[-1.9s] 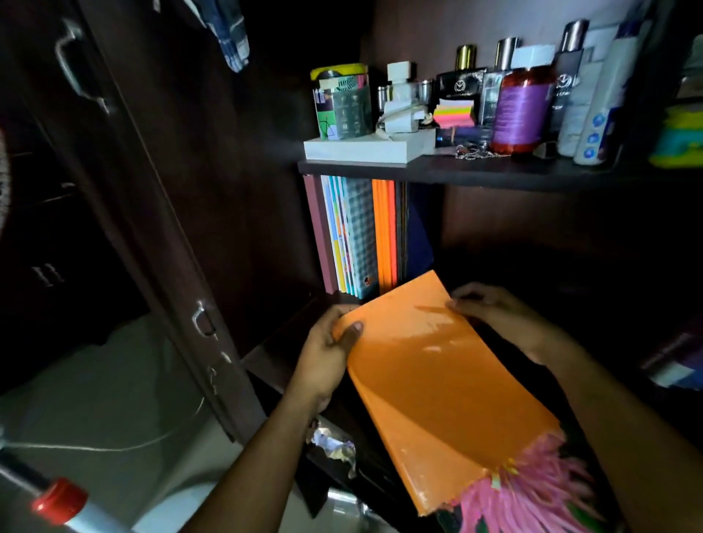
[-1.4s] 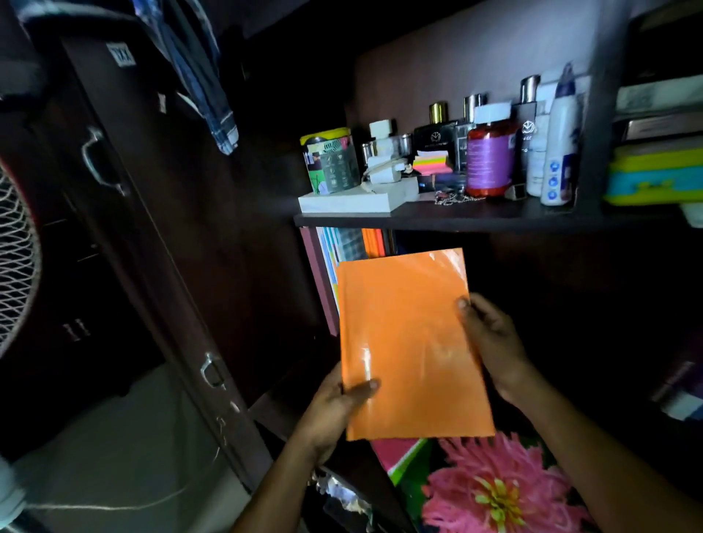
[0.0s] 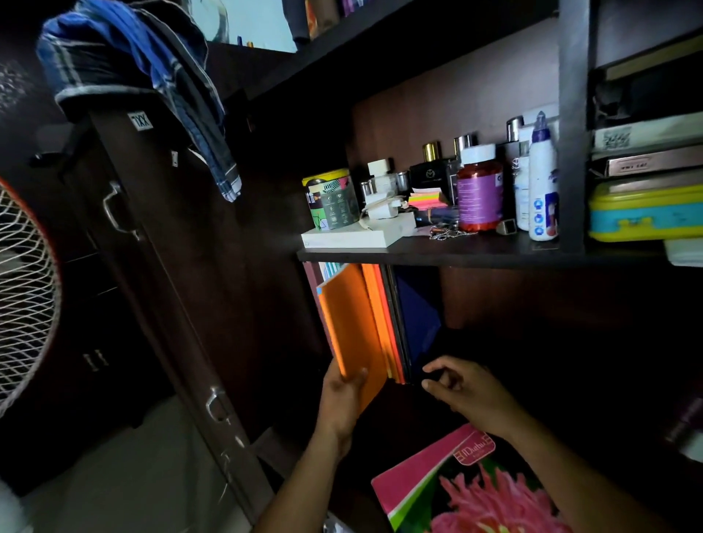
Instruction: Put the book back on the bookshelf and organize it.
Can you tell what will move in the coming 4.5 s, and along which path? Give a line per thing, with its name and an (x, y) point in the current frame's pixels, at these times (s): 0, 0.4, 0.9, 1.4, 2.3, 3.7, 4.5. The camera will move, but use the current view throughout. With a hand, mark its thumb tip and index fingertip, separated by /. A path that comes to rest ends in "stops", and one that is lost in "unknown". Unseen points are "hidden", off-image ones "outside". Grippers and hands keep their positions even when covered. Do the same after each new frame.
plain orange covered notebook: (354, 333) (365, 323) (370, 311) (376, 311) (371, 302) (371, 316) (371, 316)
pink flower cover notebook: (478, 503) (478, 503) (478, 503) (478, 503) (478, 503) outside (483, 418)
left hand: (364, 365)/(358, 342) (341, 313)/(383, 314) (362, 304)/(377, 312) (371, 302)/(400, 303) (418, 332)/(378, 319) (464, 504)/(426, 455) (466, 475)/(452, 430)
right hand: (422, 383)/(421, 371) (421, 383)/(420, 369) (420, 384)/(422, 348) (414, 397)/(414, 341) (413, 378)/(414, 313) (522, 474)/(513, 408) (545, 410)/(556, 367)

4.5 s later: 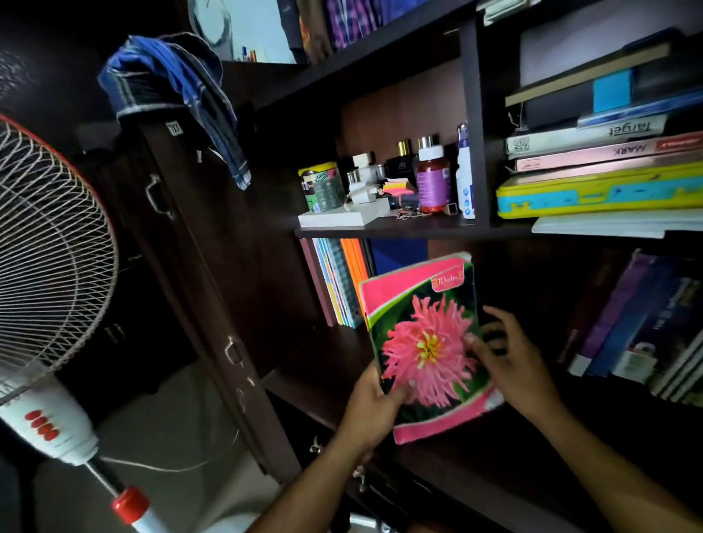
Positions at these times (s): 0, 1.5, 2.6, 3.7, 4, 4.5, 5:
pink flower cover notebook: (428, 348) (384, 289) (401, 281) stops
left hand: (412, 384)/(405, 356) (383, 340)/(377, 320) (406, 367)/(413, 353) unknown
right hand: (466, 337)/(479, 310) (373, 352)/(390, 304) (415, 369)/(442, 328) unknown

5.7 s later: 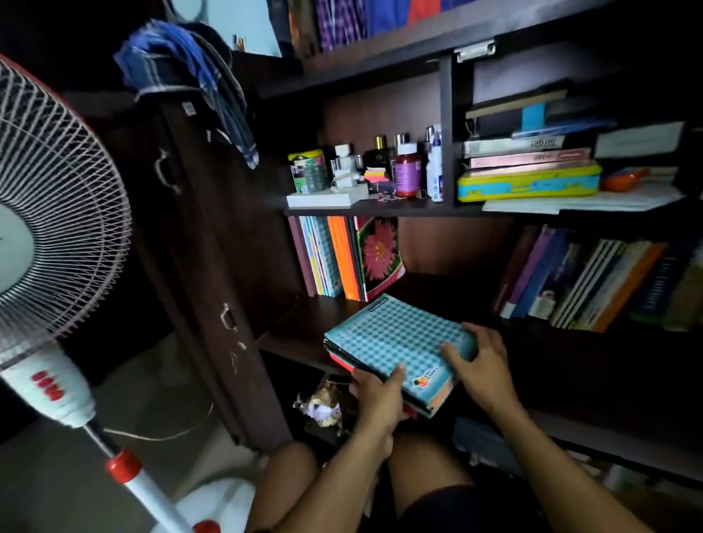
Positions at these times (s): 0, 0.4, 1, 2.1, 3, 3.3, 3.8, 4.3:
blue checked notebook: (401, 345) (377, 346) (280, 268) (301, 252) (305, 242) (309, 243) (316, 245) (318, 234)
red notebook with rainbow-striped back: (343, 364) (431, 333) stops
left hand: (398, 359)/(367, 363) (364, 361)/(362, 359) (297, 305)/(279, 300) (309, 299)/(307, 289) (318, 319)/(316, 293) (318, 325)/(326, 302) stops
right hand: (444, 348)/(459, 333) (419, 357)/(432, 339) (321, 318)/(329, 286) (308, 309)/(318, 282) (304, 289)/(309, 278) (307, 281)/(318, 270) (309, 287)/(336, 263) (303, 290)/(322, 265)

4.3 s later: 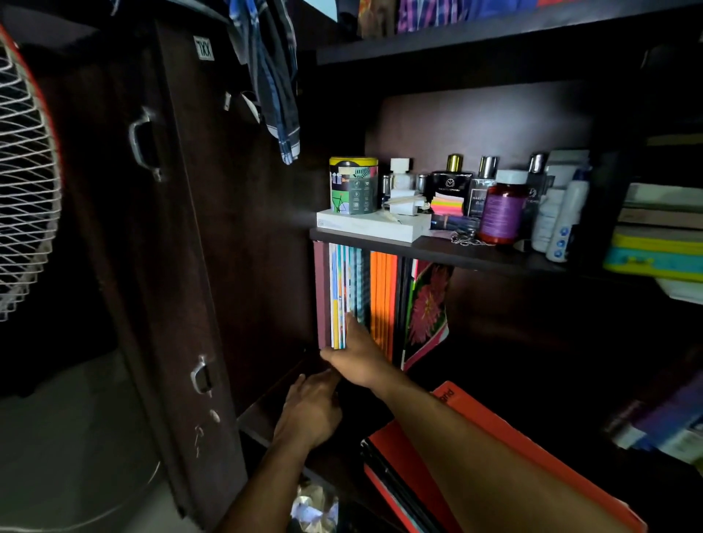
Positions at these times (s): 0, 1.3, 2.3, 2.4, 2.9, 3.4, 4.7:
pink flower cover notebook: (426, 309) (426, 309) (426, 309) (426, 309) (426, 309) (426, 309) (449, 313)
red notebook with rainbow-striped back: (505, 451) (338, 330) (388, 367) (388, 367) (380, 338) (367, 342) (432, 340)
left hand: (334, 402)/(346, 370) (325, 400)/(319, 392) (290, 353)/(305, 352) (309, 352)/(313, 347) (388, 415)/(375, 353) (351, 392)/(322, 361) (398, 364)/(380, 346)
right hand: (319, 348)/(348, 311) (407, 297)/(395, 287) (417, 360)/(442, 332) (415, 363)/(443, 334) (381, 373)/(375, 335) (410, 489)/(409, 465) (435, 329)/(459, 302)

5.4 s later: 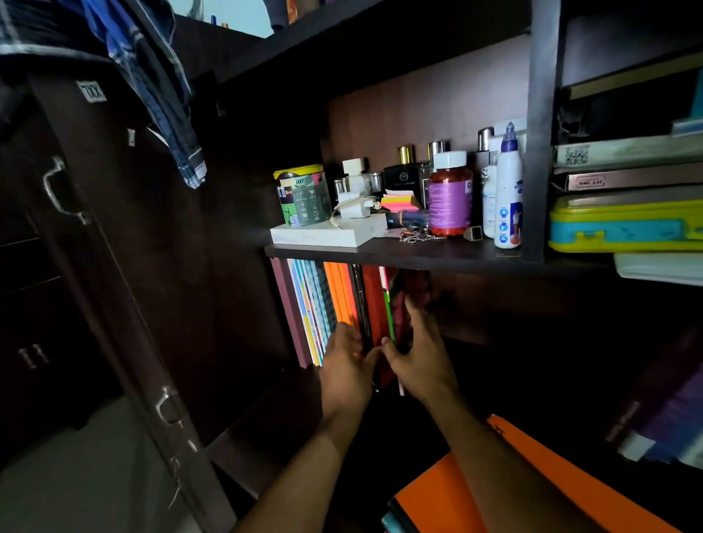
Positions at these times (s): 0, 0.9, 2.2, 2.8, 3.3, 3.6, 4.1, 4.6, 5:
pink flower cover notebook: (400, 319) (403, 321) (389, 277) (406, 312) (414, 313) (420, 314) (419, 323) (417, 321) (416, 317)
red notebook with rainbow-striped back: (371, 319) (371, 291) stops
orange Papergrid notebook: (527, 484) (527, 484) (351, 416) (294, 393) (328, 379) (351, 365) (355, 349) (386, 336) (381, 322)
left hand: (378, 351)/(361, 342) (423, 482)/(423, 455) (335, 404)/(336, 386) (267, 408)/(271, 385) (324, 425)/(312, 410) (353, 400)/(344, 380) (355, 379)/(343, 359) (368, 354)/(351, 349) (382, 331)/(368, 334)
right hand: (383, 341)/(407, 295) (400, 347)/(411, 322) (420, 301)/(409, 316) (395, 372)/(377, 334) (396, 357)/(395, 330) (415, 353)/(414, 344) (415, 352)/(422, 345) (415, 349)/(421, 340) (397, 369)/(393, 326)

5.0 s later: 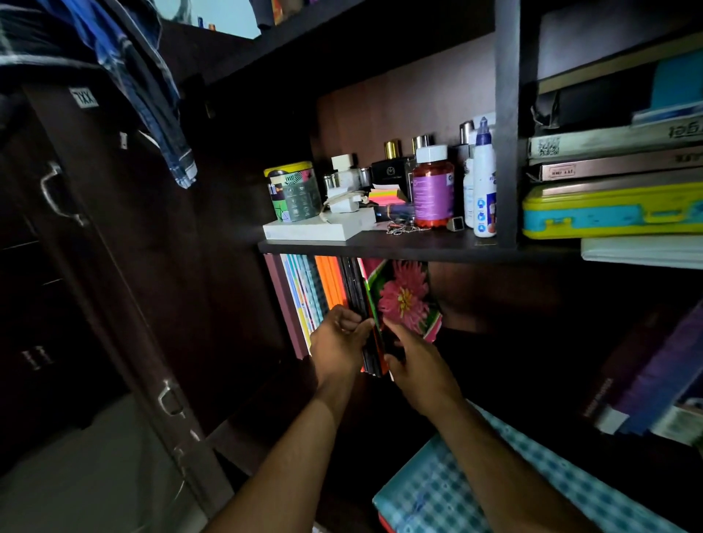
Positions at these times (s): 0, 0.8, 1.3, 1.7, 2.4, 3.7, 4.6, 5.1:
orange Papergrid notebook: (366, 310) (350, 303) stops
blue checked notebook: (500, 486) outside (427, 475) (390, 404) (278, 346) (284, 326) (294, 334) (292, 337)
left hand: (372, 321)/(359, 324) (429, 494)/(425, 444) (347, 412)/(325, 387) (358, 418)/(342, 381) (269, 380)/(264, 371) (264, 356)/(261, 345) (291, 364)/(289, 355) (279, 364)/(281, 356)
right hand: (387, 356)/(383, 315) (389, 392)/(393, 370) (419, 400)/(440, 409) (429, 350)/(433, 345) (382, 441)/(387, 420) (350, 384)/(353, 387) (363, 364)/(363, 371) (364, 361)/(361, 357)

